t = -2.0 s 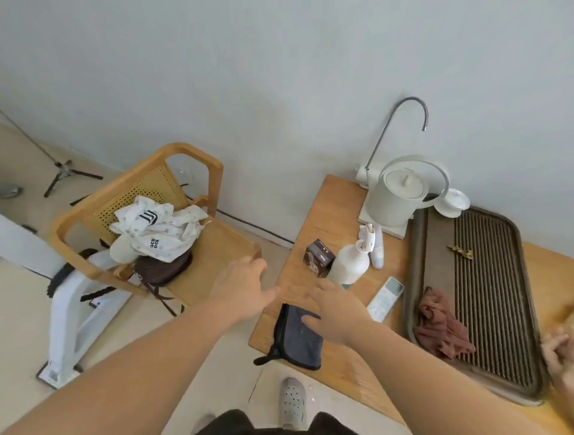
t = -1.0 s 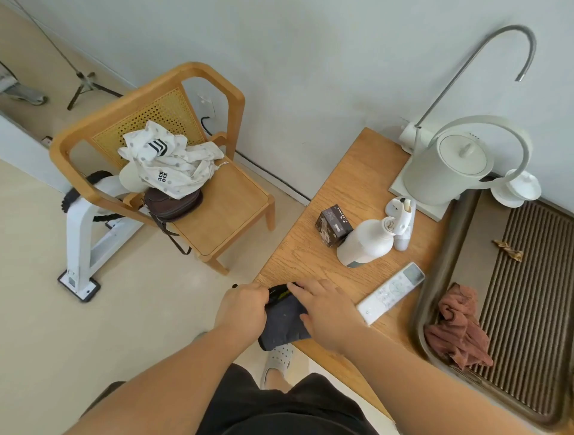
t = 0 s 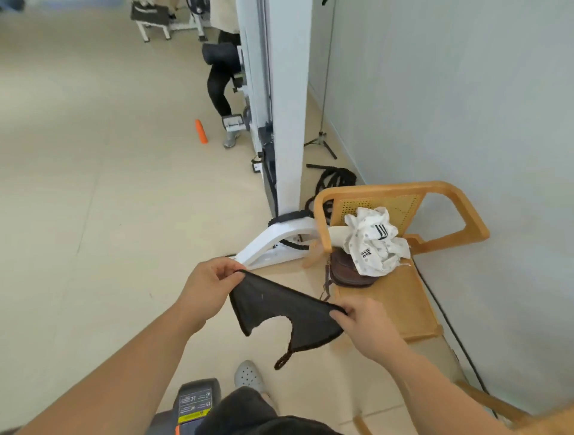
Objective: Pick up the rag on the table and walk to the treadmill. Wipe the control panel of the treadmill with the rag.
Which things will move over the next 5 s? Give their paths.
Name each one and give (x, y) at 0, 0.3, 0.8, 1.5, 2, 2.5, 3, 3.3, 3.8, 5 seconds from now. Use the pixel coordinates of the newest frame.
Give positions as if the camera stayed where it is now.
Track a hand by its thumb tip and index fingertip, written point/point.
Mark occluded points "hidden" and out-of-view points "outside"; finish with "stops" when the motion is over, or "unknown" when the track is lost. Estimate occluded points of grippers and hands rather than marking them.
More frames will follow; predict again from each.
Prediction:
dark gray rag: (285, 309) (157, 262) outside outside outside hidden hidden hidden hidden hidden
left hand: (239, 274)/(247, 274) (108, 269)/(115, 266) outside outside outside unknown
right hand: (332, 314)/(335, 324) (214, 253)/(212, 257) (20, 248)/(10, 251) outside outside unknown

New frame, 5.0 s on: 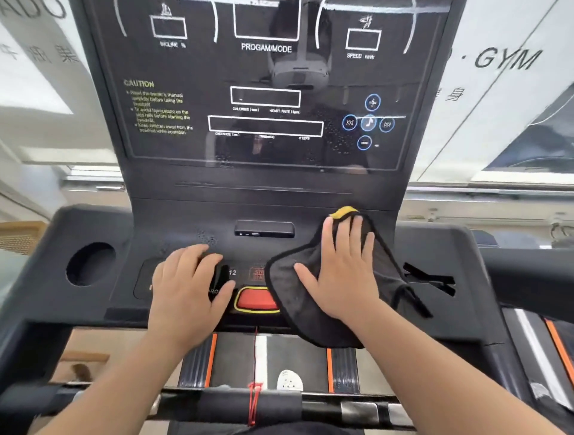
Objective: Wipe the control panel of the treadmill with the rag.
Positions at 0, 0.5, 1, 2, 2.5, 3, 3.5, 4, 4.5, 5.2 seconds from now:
dark gray rag: (334, 280) (360, 287) (373, 293) (342, 281) (364, 280) (369, 286) (349, 270) (339, 285) (334, 281) (323, 281)
right hand: (298, 261)/(331, 220) (326, 271)/(364, 229) (341, 301)/(345, 262) (301, 285)/(310, 242) (323, 261)/(357, 222) (330, 268)/(344, 228) (315, 283)/(350, 238) (316, 313)/(310, 275) (298, 297)/(299, 261) (287, 307)/(290, 266)

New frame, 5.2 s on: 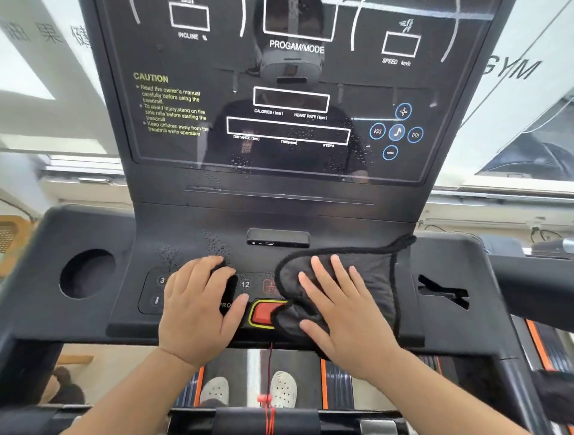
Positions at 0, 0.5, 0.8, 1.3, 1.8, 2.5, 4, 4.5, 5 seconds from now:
dark gray rag: (339, 294) (342, 289) (286, 296) (275, 292) (247, 302) (229, 293) (185, 285) (168, 275) (177, 294)
left hand: (241, 292)/(227, 277) (167, 288)/(158, 259) (145, 287)/(143, 260) (129, 288)/(135, 258) (104, 270)/(109, 247) (94, 262)/(107, 246) (83, 256)/(105, 247) stops
right hand: (302, 321)/(303, 277) (298, 271)/(343, 255) (244, 310)/(269, 267) (217, 280)/(270, 259) (190, 290)/(246, 261) (178, 293)/(217, 249) (122, 277)/(169, 231) (134, 278)/(180, 230) (155, 345)/(155, 288)

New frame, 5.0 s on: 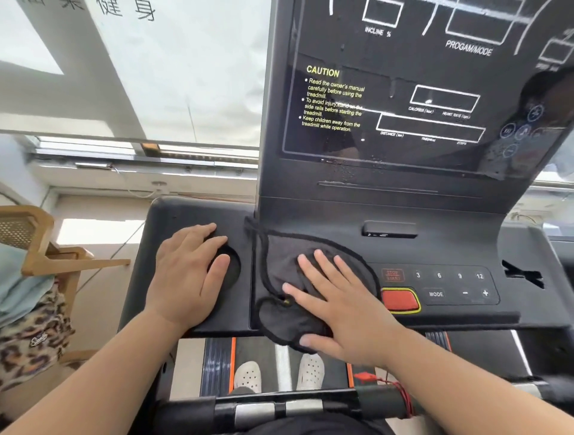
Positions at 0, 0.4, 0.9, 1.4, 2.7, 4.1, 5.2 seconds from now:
dark gray rag: (312, 287) (299, 260) (347, 270) (316, 287) (302, 289) (314, 232) (365, 229)
left hand: (222, 251)/(222, 243) (220, 250)/(222, 241) (217, 249)/(222, 236) (216, 250)/(220, 228) (223, 252)/(218, 226) (262, 189)/(248, 158) (280, 187)/(266, 154)
right hand: (300, 336)/(288, 281) (249, 265)/(271, 218) (302, 269)/(323, 225) (286, 310)/(287, 263) (266, 324)/(265, 269) (274, 240)/(286, 182) (348, 229)/(365, 186)

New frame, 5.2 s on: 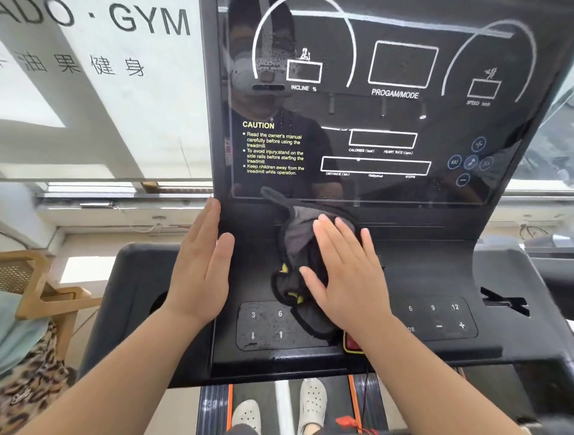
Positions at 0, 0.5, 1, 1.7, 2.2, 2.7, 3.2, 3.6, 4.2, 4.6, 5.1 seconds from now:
dark gray rag: (323, 265) (298, 204) (344, 124) (338, 148) (282, 147) (316, 33) (326, 156) (286, 46) (329, 32) (282, 159) (359, 71)
left hand: (222, 235)/(216, 201) (209, 216)/(217, 184) (194, 178)/(213, 156) (190, 152)/(208, 133) (185, 131)/(207, 114) (175, 125)/(209, 112) (186, 128)/(210, 110) (176, 122)/(206, 110) (184, 131)/(208, 117) (209, 164)/(201, 135) (253, 207)/(212, 151)
right hand: (307, 266)/(320, 222) (260, 217)/(275, 165) (298, 137)/(343, 61) (293, 179)/(297, 103) (244, 189)/(231, 118) (249, 80)/outside (285, 187)/(276, 124) (230, 88)/outside (270, 70)/outside (242, 189)/(236, 125) (290, 74)/outside

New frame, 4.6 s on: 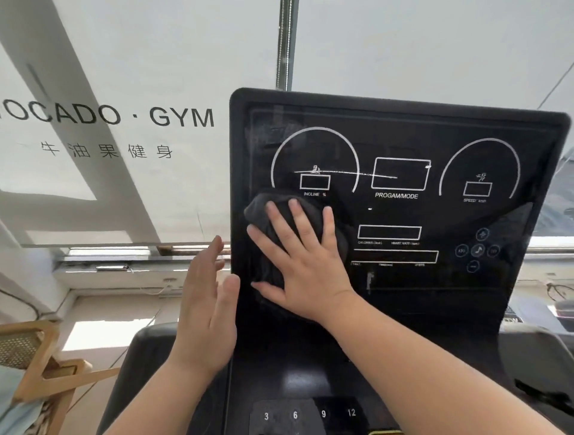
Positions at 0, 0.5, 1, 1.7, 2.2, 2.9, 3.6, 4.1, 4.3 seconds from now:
dark gray rag: (296, 251) (362, 180) (374, 256) (348, 240) (417, 163) (489, 182) (485, 258) (466, 255) (493, 268)
left hand: (231, 270)/(223, 236) (269, 300)/(232, 247) (267, 302)/(239, 245) (282, 307)/(270, 252) (300, 304)/(287, 253) (337, 302)/(304, 254) (380, 339)/(352, 290) (403, 342)/(374, 289) (409, 340)/(380, 290)
right hand: (258, 278)/(254, 223) (303, 183)/(347, 124) (332, 259)/(361, 209) (306, 250)/(315, 200) (373, 148)/(424, 99) (448, 166)/(498, 125) (435, 265)/(450, 215) (427, 272)/(426, 226) (455, 283)/(454, 237)

